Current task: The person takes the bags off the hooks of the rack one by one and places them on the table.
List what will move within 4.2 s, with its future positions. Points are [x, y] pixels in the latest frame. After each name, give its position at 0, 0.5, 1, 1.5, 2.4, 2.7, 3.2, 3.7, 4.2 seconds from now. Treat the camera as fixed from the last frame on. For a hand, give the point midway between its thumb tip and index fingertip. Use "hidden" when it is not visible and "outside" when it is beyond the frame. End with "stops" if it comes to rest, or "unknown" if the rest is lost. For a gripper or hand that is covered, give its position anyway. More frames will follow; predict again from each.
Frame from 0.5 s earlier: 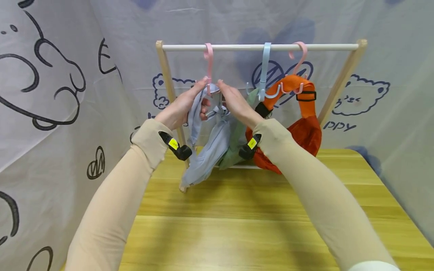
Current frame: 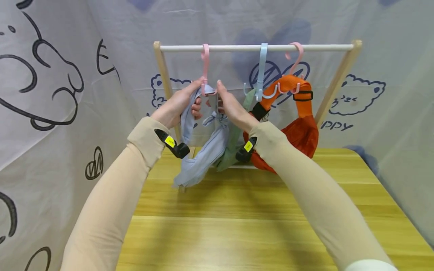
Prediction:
light blue shoulder bag: [205, 157] [200, 157] [194, 153] [193, 149] [194, 154] stops
left hand: [203, 90] [202, 88] [201, 90] [199, 86] [196, 94] [195, 95] [194, 93] stops
right hand: [213, 93] [211, 91] [211, 84] [211, 86] [206, 86] [204, 85] [203, 83] [206, 87] [206, 89]

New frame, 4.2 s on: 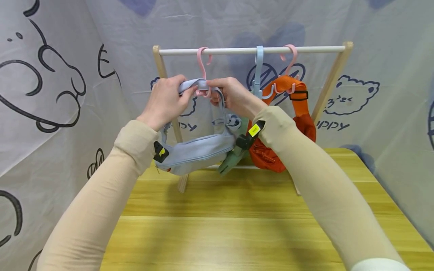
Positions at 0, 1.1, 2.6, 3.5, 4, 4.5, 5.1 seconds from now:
light blue shoulder bag: [195, 152] [195, 154] [186, 175] [184, 186] [188, 187] [190, 196] [192, 196]
left hand: [192, 93] [191, 93] [175, 113] [177, 120] [176, 119] [171, 124] [164, 145]
right hand: [204, 91] [203, 99] [220, 144] [211, 172] [218, 173] [220, 174] [223, 172]

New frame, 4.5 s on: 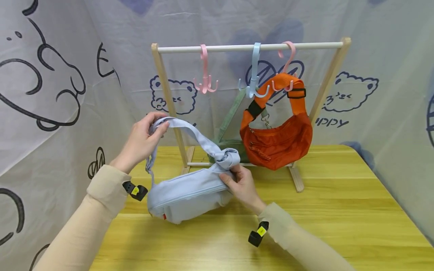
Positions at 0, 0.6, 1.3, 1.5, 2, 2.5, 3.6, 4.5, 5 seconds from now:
light blue shoulder bag: [190, 193] [191, 193] [195, 187] [196, 188] [192, 189] [191, 193] [188, 199] [176, 218] [174, 218]
left hand: [170, 122] [163, 143] [170, 172] [170, 177] [168, 177] [166, 178] [162, 174] [156, 192] [154, 188]
right hand: [220, 171] [222, 170] [225, 165] [227, 163] [225, 165] [227, 166] [216, 169] [211, 188] [212, 193]

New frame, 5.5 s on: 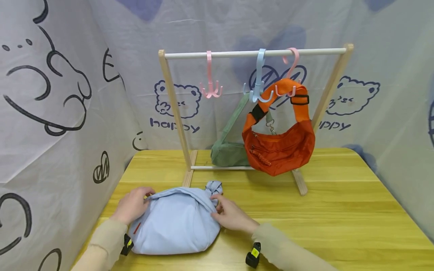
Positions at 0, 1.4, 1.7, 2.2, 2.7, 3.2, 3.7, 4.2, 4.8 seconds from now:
green shoulder bag: [231, 154] [231, 154] [231, 154] [231, 154] [238, 154] [241, 154] [244, 159] [244, 165] [250, 176]
left hand: [154, 195] [177, 186] [194, 168] [217, 147] [221, 141] [227, 150] [235, 160] [237, 164] [231, 151]
right hand: [209, 203] [202, 201] [214, 182] [242, 153] [246, 149] [246, 144] [245, 142] [242, 145] [249, 147]

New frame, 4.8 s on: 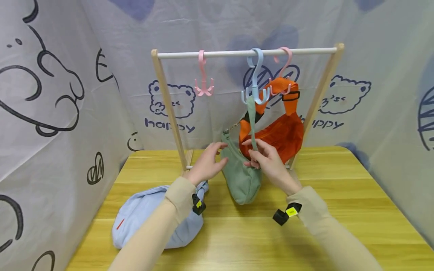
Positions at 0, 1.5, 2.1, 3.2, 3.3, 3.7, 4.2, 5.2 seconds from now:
green shoulder bag: [241, 174] [256, 181] [249, 178] [244, 171] [244, 170] [241, 167] stops
left hand: [226, 150] [230, 142] [233, 125] [233, 92] [234, 91] [235, 93] [239, 88] [234, 99]
right hand: [244, 146] [254, 145] [257, 130] [254, 102] [254, 101] [253, 96] [250, 95] [246, 94]

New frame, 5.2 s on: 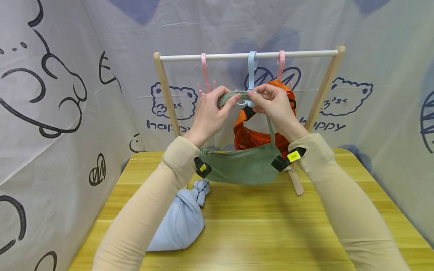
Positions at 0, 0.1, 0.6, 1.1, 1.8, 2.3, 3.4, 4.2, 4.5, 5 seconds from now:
green shoulder bag: [242, 166] [242, 167] [244, 170] [249, 169] [246, 161] [246, 166] [243, 193] [247, 192] [249, 188] [250, 186]
left hand: [234, 101] [234, 102] [233, 102] [236, 101] [236, 97] [240, 99] [236, 127] [230, 155] [223, 171] [214, 162]
right hand: [246, 96] [246, 97] [246, 97] [248, 97] [248, 94] [250, 102] [255, 169] [263, 173] stops

